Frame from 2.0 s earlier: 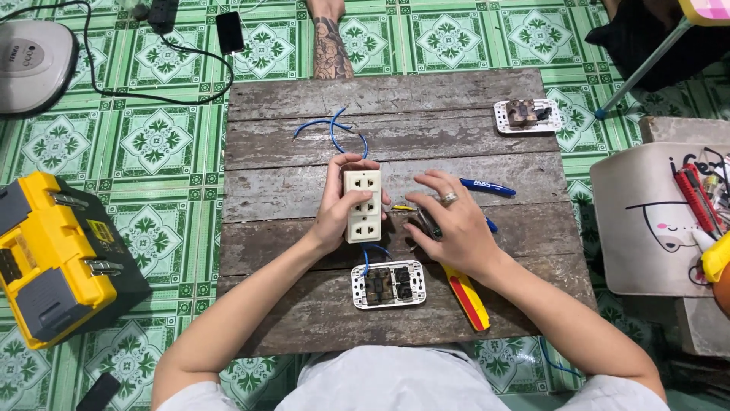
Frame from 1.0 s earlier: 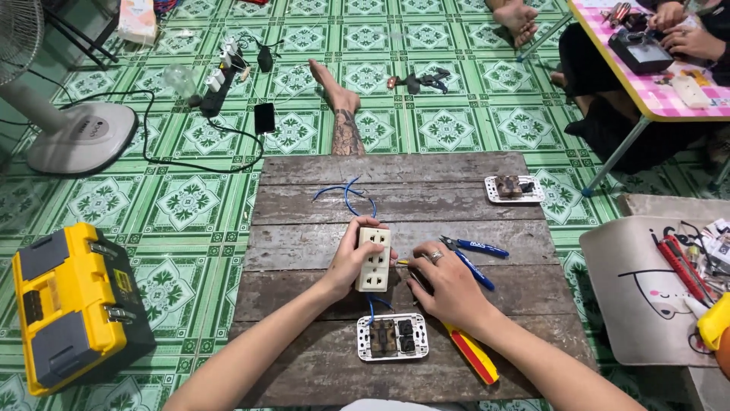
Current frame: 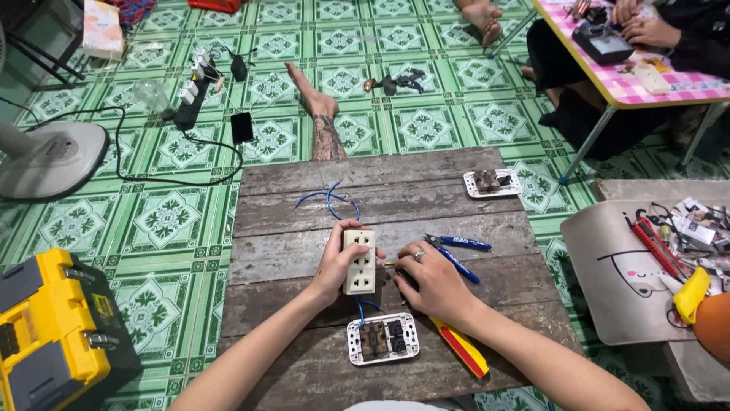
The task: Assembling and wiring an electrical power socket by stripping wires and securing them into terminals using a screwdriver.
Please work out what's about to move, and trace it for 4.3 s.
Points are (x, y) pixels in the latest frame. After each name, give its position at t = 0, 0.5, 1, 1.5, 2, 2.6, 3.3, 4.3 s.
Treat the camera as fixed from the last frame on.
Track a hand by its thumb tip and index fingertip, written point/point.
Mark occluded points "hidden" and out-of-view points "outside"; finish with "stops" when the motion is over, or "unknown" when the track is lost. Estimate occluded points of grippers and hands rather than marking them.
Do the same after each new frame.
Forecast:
cream three-outlet socket block: (359, 261) (364, 266) (375, 263) (372, 262) (377, 255) (377, 254) (378, 248) (374, 238)
left hand: (364, 248)/(359, 227) (374, 257)/(356, 228) (385, 261)/(368, 225) (390, 275)/(364, 229) (393, 281)/(372, 231) (389, 276)/(371, 230) (393, 268)/(378, 218) (386, 270)/(364, 207)
right hand: (397, 277)/(400, 270) (409, 269)/(409, 261) (408, 268)/(404, 261) (411, 261)/(406, 260) (412, 261)/(413, 255) (410, 263)/(409, 257) (414, 255)/(410, 246) (413, 252)/(416, 251)

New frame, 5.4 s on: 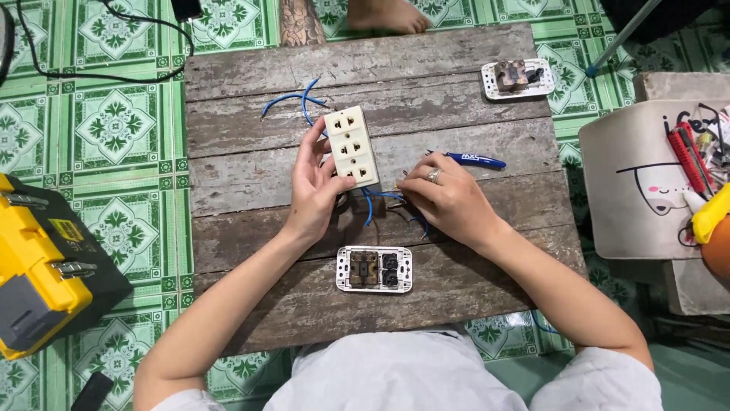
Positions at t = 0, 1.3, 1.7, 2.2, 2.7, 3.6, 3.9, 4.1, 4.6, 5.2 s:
cream three-outlet socket block: (351, 147) (357, 159) (358, 161) (360, 160) (354, 166) (386, 191) (385, 198) (386, 201) (379, 194) (369, 174)
left hand: (355, 182)/(323, 118) (363, 174)/(331, 124) (367, 178)/(332, 128) (350, 169)/(338, 127) (374, 191)/(335, 121) (390, 208)/(374, 157) (385, 212)/(380, 164) (385, 214)/(381, 165) (381, 203)/(379, 159) (368, 183)/(356, 136)
right hand: (405, 184)/(403, 187) (388, 240)/(383, 240) (407, 229)/(403, 221) (415, 202)/(409, 202) (415, 195)/(410, 190) (420, 185)/(421, 181) (404, 200)/(398, 205) (398, 204)/(396, 208) (401, 197)/(394, 201) (436, 187)/(422, 193)

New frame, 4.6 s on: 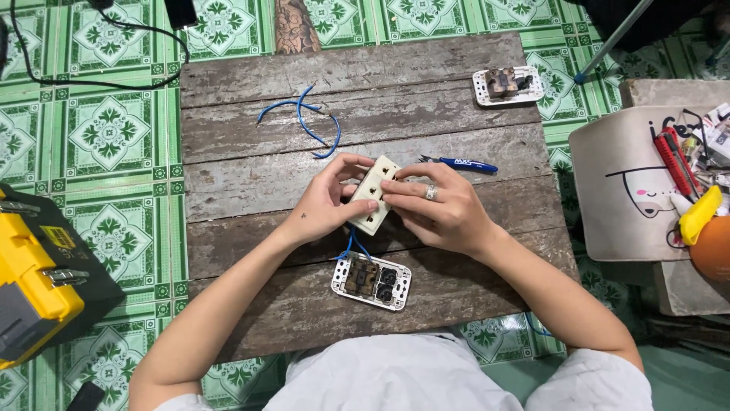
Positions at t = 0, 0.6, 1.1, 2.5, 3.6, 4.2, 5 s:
cream three-outlet socket block: (374, 194) (365, 175) (368, 176) (374, 207) (378, 205) (373, 209) (368, 206)
yellow and red screwdriver: (445, 211) (445, 211) (445, 211) (471, 171) (436, 169) (419, 181) (409, 172)
left hand: (376, 203)/(374, 160) (363, 184)/(352, 137) (368, 186)/(355, 137) (373, 231)/(380, 188) (382, 206)/(386, 196) stops
right hand: (396, 197)/(390, 200) (430, 187)/(417, 193) (419, 181)/(423, 181) (425, 192)/(410, 165) (398, 188)/(393, 185) (389, 192)/(388, 191) (385, 193)/(388, 191)

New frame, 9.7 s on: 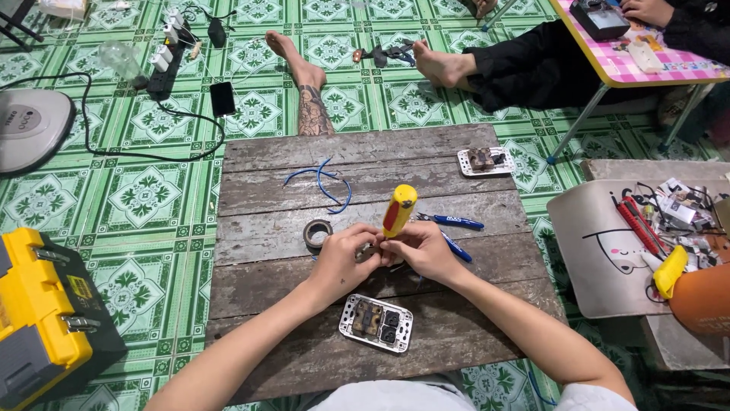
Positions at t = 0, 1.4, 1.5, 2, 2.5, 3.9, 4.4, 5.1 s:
yellow and red screwdriver: (397, 215) (396, 210) (400, 217) (419, 202) (410, 229) (405, 221) (405, 228) (404, 227)
left hand: (381, 254)/(379, 249) (382, 254)/(382, 249) (382, 258)/(381, 249) (378, 274)/(381, 253) stops

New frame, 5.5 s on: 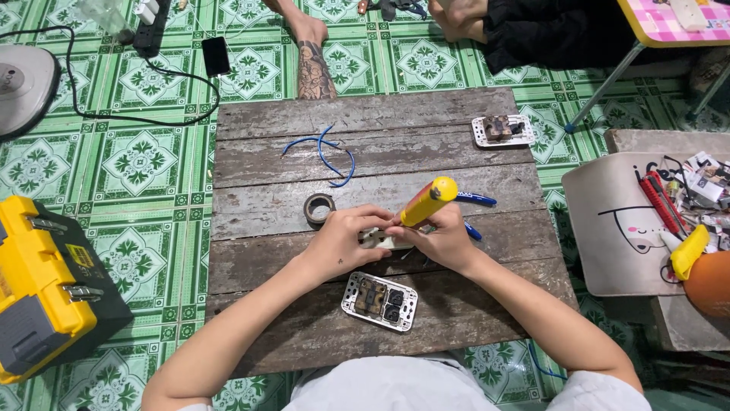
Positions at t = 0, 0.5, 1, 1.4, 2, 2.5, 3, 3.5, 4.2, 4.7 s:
cream three-outlet socket block: (380, 237) (381, 238) (381, 237) (382, 236) (383, 237) (380, 236) (382, 236) (382, 234) (388, 224) (381, 240)
yellow and red screwdriver: (423, 205) (412, 211) (417, 208) (432, 217) (427, 206) (402, 207) (412, 189) (420, 199) (420, 198) (404, 191)
left hand: (388, 252)/(390, 230) (387, 252)/(388, 233) (387, 250)/(387, 229) (387, 248)/(393, 220) (386, 251)/(390, 218) (388, 249)/(385, 219) (389, 252)/(394, 219) (390, 255)/(394, 206) (436, 207)/(445, 174) (431, 203)/(429, 176)

